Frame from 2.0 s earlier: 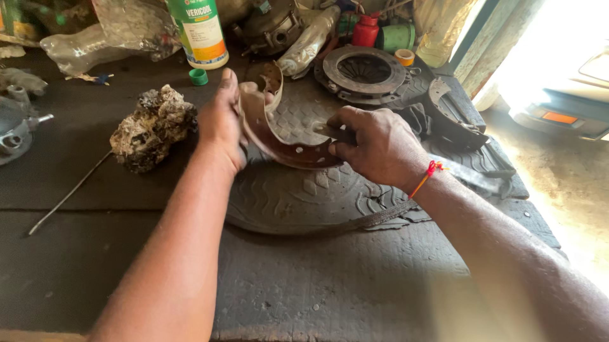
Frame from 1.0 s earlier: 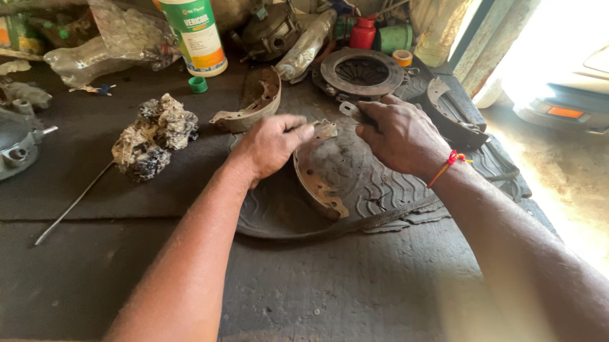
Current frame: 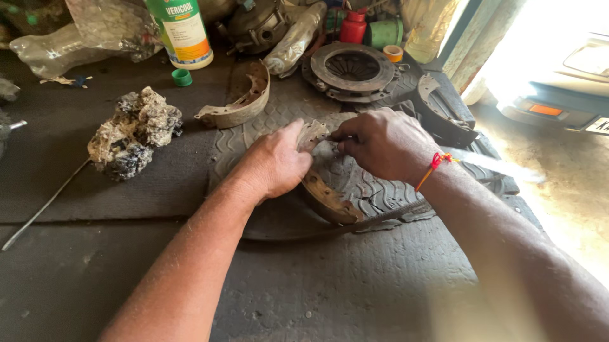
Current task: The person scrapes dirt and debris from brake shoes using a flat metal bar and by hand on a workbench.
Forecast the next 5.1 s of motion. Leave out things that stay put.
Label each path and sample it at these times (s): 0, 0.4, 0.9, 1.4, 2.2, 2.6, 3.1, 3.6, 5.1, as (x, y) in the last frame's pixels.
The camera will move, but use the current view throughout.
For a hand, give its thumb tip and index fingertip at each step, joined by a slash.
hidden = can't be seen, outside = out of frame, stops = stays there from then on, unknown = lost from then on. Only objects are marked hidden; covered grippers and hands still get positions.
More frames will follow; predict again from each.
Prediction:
rusty curved brake shoe: (312, 181) (310, 181) (309, 179) (307, 165) (304, 164) (300, 163) (301, 164) (301, 163) (306, 177)
flat metal bar (hacksaw blade): (447, 154) (457, 160) (455, 160) (437, 157) (432, 152) (439, 147) (429, 157) stops
left hand: (303, 156)/(296, 120) (304, 154)/(298, 121) (303, 153)/(301, 123) (324, 184)/(313, 127) (322, 187)/(306, 126) (323, 184)/(305, 124) (323, 185)/(305, 125) (321, 185)/(321, 135) (303, 169)/(325, 134)
right hand: (342, 149)/(333, 139) (342, 152)/(334, 141) (347, 147)/(339, 137) (334, 154)/(325, 146) (328, 149)/(315, 138) (345, 141)/(336, 130) (326, 151)/(317, 140) (325, 153)/(312, 143) (319, 159)/(310, 141)

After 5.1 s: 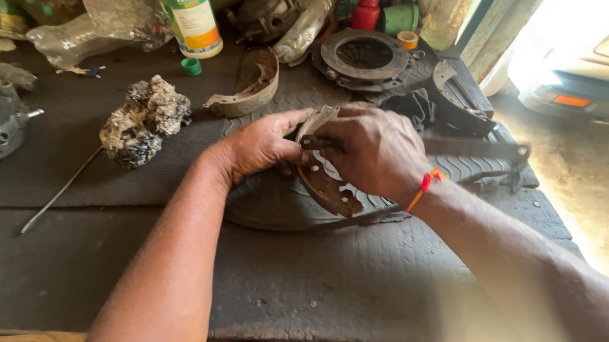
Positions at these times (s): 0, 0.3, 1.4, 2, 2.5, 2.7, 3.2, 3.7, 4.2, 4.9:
rusty curved brake shoe: (308, 167) (308, 168) (310, 166) (309, 168) (308, 164) (308, 162) (307, 161) (309, 169) (317, 180) (313, 163)
flat metal bar (hacksaw blade): (430, 147) (429, 142) (430, 142) (430, 140) (430, 132) (433, 134) (468, 125) (432, 89) (382, 78) (453, 158)
left hand: (305, 159)/(328, 123) (304, 158)/(327, 127) (306, 156)/(327, 122) (307, 155)/(323, 114) (305, 152)/(329, 120) (310, 150)/(328, 116) (306, 131)/(309, 110) (336, 115)/(337, 91) (346, 137)/(351, 127) (326, 114)/(319, 102)
right hand: (321, 149)/(312, 130) (323, 149)/(314, 132) (322, 143)/(317, 131) (324, 144)/(319, 133) (327, 144)/(321, 133) (331, 153)/(322, 144) (340, 144)/(332, 126) (443, 50)/(448, 36) (337, 111)/(345, 106) (364, 155)/(381, 154)

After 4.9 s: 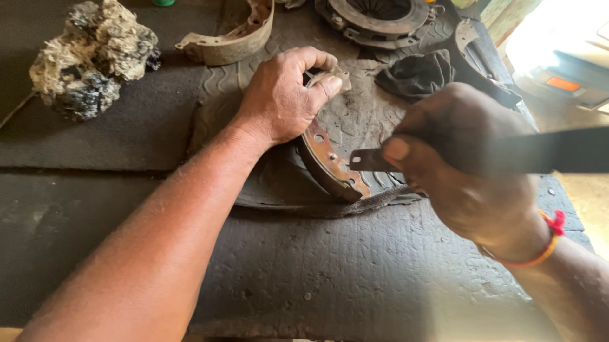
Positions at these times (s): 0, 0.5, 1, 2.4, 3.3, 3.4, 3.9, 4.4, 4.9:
rusty curved brake shoe: (315, 139) (316, 140) (313, 137) (330, 141) (366, 127) (365, 125) (365, 124) (362, 120) (355, 121)
flat metal bar (hacksaw blade): (504, 154) (485, 146) (492, 123) (479, 19) (374, 78) (379, 86) (379, 88) (371, 90) (362, 101)
left hand: (338, 82)/(329, 67) (338, 84)/(331, 63) (334, 83)/(328, 60) (330, 170)/(286, 141) (357, 150)/(345, 132) (358, 150)/(349, 129) (358, 147)/(349, 123) (358, 141)/(345, 122) (357, 132)/(337, 114)
right hand: (392, 138)/(411, 139) (386, 131)/(385, 125) (411, 116)/(394, 113) (449, 76)/(477, 52) (391, 127)/(389, 77) (386, 127)/(385, 77) (388, 132)/(389, 85) (383, 133)/(380, 81) (374, 138)/(372, 91)

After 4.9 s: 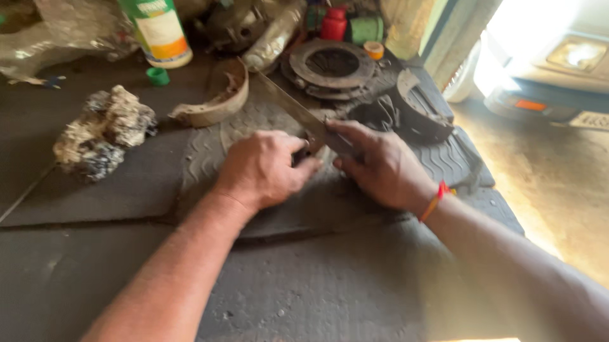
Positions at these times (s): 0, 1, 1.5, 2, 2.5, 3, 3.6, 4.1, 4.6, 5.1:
rusty curved brake shoe: (320, 152) (320, 148) (317, 150) (306, 160) (317, 147) (319, 124) (318, 142) stops
flat metal bar (hacksaw blade): (325, 135) (323, 118) (318, 130) (320, 138) (320, 125) (316, 144) (382, 75) (449, 84) (457, 99) (463, 128)
left hand: (321, 161)/(306, 148) (311, 171)/(308, 149) (313, 169)/(307, 150) (303, 184)/(295, 143) (314, 171)/(302, 152) (318, 166)/(301, 151) (300, 174)/(296, 143) (304, 174)/(300, 146) stops
right hand: (339, 164)/(333, 126) (342, 149)/(337, 118) (334, 153)/(319, 120) (338, 160)/(330, 128) (333, 151)/(327, 119) (330, 161)/(317, 129) (362, 122)/(366, 104) (343, 147)/(360, 139) (345, 135)/(349, 128) (346, 143)/(348, 132)

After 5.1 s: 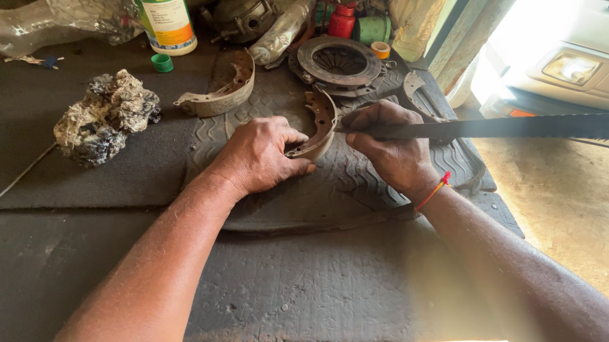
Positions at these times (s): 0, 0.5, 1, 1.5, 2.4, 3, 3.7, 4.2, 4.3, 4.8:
rusty curved brake shoe: (324, 135) (324, 134) (327, 127) (332, 130) (331, 128) stops
flat metal bar (hacksaw blade): (471, 128) (468, 158) (467, 176) (472, 143) (468, 186) (468, 161) (467, 185) (468, 156) (474, 162) (467, 181)
left hand: (312, 171)/(305, 143) (312, 169)/(307, 145) (329, 161)/(309, 145) (318, 174)/(323, 139) (313, 179)/(320, 144) stops
right hand: (352, 139)/(355, 129) (342, 140)/(347, 134) (332, 154)/(340, 145) (351, 140)/(358, 134) (339, 164)/(343, 159) (350, 147)/(355, 141) (343, 153)/(351, 148) (358, 139)/(362, 123) (358, 144)/(363, 129) (351, 146)/(351, 135)

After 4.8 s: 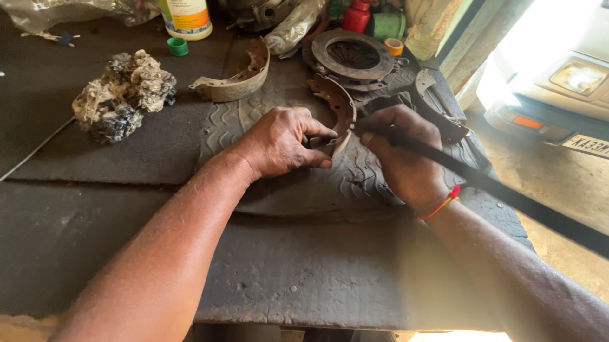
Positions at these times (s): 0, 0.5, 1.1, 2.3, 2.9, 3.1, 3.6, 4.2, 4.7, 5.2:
rusty curved brake shoe: (345, 118) (344, 117) (347, 118) (342, 105) (341, 116) (340, 104) (344, 106) (345, 110) (346, 113) (342, 116)
flat metal bar (hacksaw blade): (476, 179) (473, 164) (487, 110) (343, 134) (366, 119) (338, 137) (338, 137) (334, 143) (335, 150) (354, 138)
left hand: (324, 170)/(332, 136) (327, 169)/(333, 134) (325, 169)/(334, 133) (325, 158)/(326, 138) (323, 154)/(325, 135) (323, 157)/(323, 138) (325, 157)/(309, 138) stops
right hand: (363, 139)/(364, 129) (353, 141)/(355, 132) (391, 132)/(378, 118) (358, 156)/(348, 115) (371, 139)/(365, 103) (355, 155)/(344, 119) (351, 155)/(340, 112) (346, 160)/(334, 121) (344, 161)/(333, 125) (351, 142)/(342, 100)

